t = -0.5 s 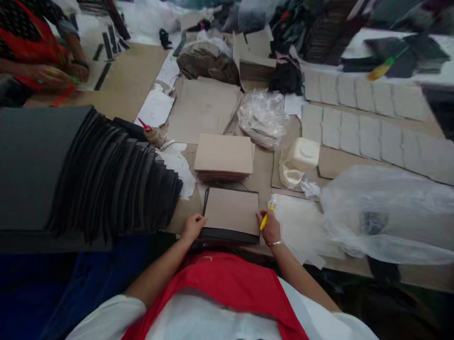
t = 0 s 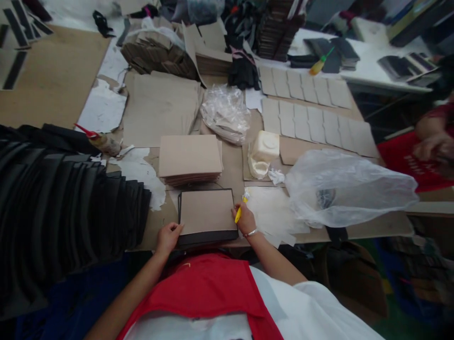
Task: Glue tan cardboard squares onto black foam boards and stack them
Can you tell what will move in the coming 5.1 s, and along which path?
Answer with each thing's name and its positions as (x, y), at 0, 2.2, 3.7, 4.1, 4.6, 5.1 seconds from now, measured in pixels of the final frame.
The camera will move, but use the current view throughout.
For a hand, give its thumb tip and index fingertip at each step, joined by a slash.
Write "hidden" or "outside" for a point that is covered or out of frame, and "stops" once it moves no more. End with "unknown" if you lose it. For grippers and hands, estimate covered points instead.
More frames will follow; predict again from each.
yellow-handled glue brush: (240, 212) (231, 200) (274, 207) (275, 204) (241, 211) (235, 192)
translucent white strip: hidden hidden hidden hidden (226, 217) (206, 205)
left hand: (182, 224)/(180, 232) (191, 228)/(193, 218) (218, 233)/(219, 223) (219, 229)/(220, 217) (222, 213)/(219, 212) (187, 200)/(188, 201)
right hand: (233, 210)/(235, 207) (229, 197)/(226, 196) (271, 213)/(267, 208) (267, 207)/(266, 204) (233, 221)/(232, 215) (225, 198)/(229, 192)

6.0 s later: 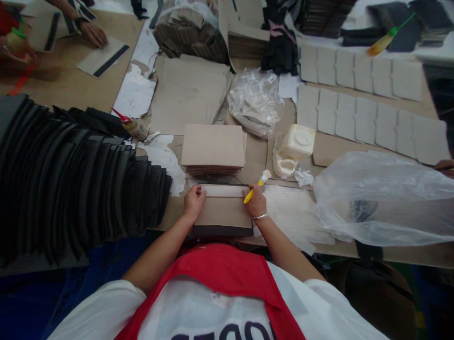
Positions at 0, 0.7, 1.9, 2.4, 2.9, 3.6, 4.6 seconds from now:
yellow-handled glue brush: (255, 188) (254, 186) hidden (247, 208) (265, 217) (258, 203) (227, 123)
black foam board: outside outside (13, 161) outside (132, 217) (222, 212) (221, 224)
left hand: (205, 192)/(203, 188) (204, 189)/(199, 182) outside outside (38, 296)/outside (194, 219)/(190, 215) (224, 179)/(224, 160)

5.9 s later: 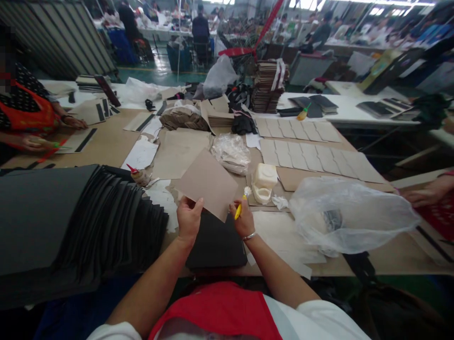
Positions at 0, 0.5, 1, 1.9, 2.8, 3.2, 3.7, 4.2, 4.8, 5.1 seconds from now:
yellow-handled glue brush: (241, 205) (260, 224) (251, 233) (248, 233) (245, 233) (244, 232) (245, 233) (249, 227) (208, 218) (241, 219)
tan cardboard square: (209, 184) (222, 217) (216, 234) stops
left hand: (202, 198)/(198, 194) (189, 228)/(188, 230) (190, 247)/(190, 252) (189, 251)/(188, 256) (189, 251)/(189, 257) (189, 251)/(188, 257) (190, 251)/(188, 260) (190, 250)/(189, 241) (216, 251)/(219, 237) (215, 250)/(219, 238)
right hand: (231, 205)/(235, 203) (249, 228)/(254, 224) (242, 235)/(244, 234) (239, 235)/(240, 234) (238, 236)/(238, 233) (238, 236)/(237, 234) (240, 237)/(238, 234) (238, 233)/(243, 228) (206, 213)/(206, 217) (238, 216)/(238, 219)

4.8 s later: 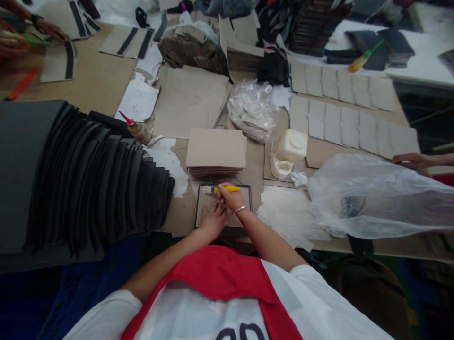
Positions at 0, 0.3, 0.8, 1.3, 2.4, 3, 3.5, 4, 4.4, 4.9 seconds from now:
yellow-handled glue brush: (221, 190) (258, 194) (305, 235) (291, 220) (259, 202) (251, 198) (252, 184) (252, 184) (260, 187) (249, 195)
translucent white strip: hidden hidden hidden hidden (246, 212) (225, 200) (223, 191) (222, 191) (226, 191) (220, 191)
left hand: (225, 222)/(229, 209) (225, 221)/(229, 209) (227, 222)/(229, 210) (227, 223)/(228, 210) (247, 209)/(243, 209) (211, 194)/(211, 196) (204, 190)/(202, 195) (203, 189)/(202, 195) (209, 191)/(205, 183) (210, 210)/(202, 192)
right hand: (219, 184)/(219, 188) (255, 191)/(254, 194) (295, 233)/(295, 228) (287, 224)/(283, 219) (247, 211)/(249, 202) (241, 203)/(241, 198) (242, 188)/(246, 183) (241, 188)/(245, 183) (248, 191)/(251, 184) (245, 204)/(241, 198)

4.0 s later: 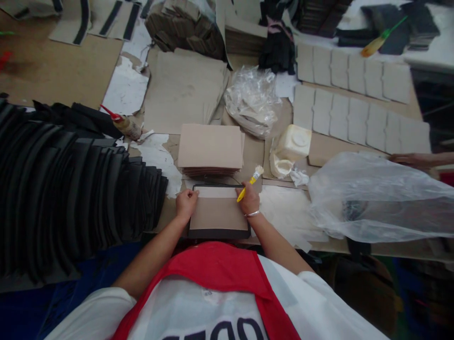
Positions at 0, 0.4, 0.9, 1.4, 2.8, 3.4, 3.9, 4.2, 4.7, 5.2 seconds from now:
yellow-handled glue brush: (249, 185) (257, 189) (245, 197) (226, 204) (251, 208) (252, 208) (222, 172) (197, 141) (240, 120) (248, 181)
black foam board: outside outside outside outside (182, 212) (219, 215) stops
left hand: (198, 191)/(196, 197) (203, 193)/(199, 185) (205, 213)/(196, 194) unknown
right hand: (238, 189)/(242, 183) (245, 193)/(248, 186) (242, 207)/(237, 200) (210, 214)/(211, 204) (232, 215)/(235, 210) (244, 211)/(245, 208) unknown

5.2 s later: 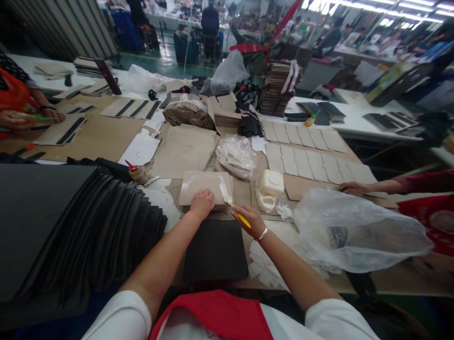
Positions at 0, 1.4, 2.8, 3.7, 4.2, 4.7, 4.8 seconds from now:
yellow-handled glue brush: (237, 212) (258, 251) (243, 245) (218, 227) (250, 233) (283, 246) (282, 245)
tan cardboard square: (206, 188) (220, 246) (211, 244) (215, 244) stops
left hand: (213, 205)/(212, 198) (191, 254)/(192, 259) (189, 250)/(186, 259) (205, 257)/(206, 245) (206, 259)/(208, 248) stops
right hand: (235, 214)/(231, 209) (249, 250)/(250, 248) (239, 246)/(239, 244) (217, 221)/(213, 225) (248, 228)/(247, 231) (276, 248)/(277, 243) (276, 246)/(275, 241)

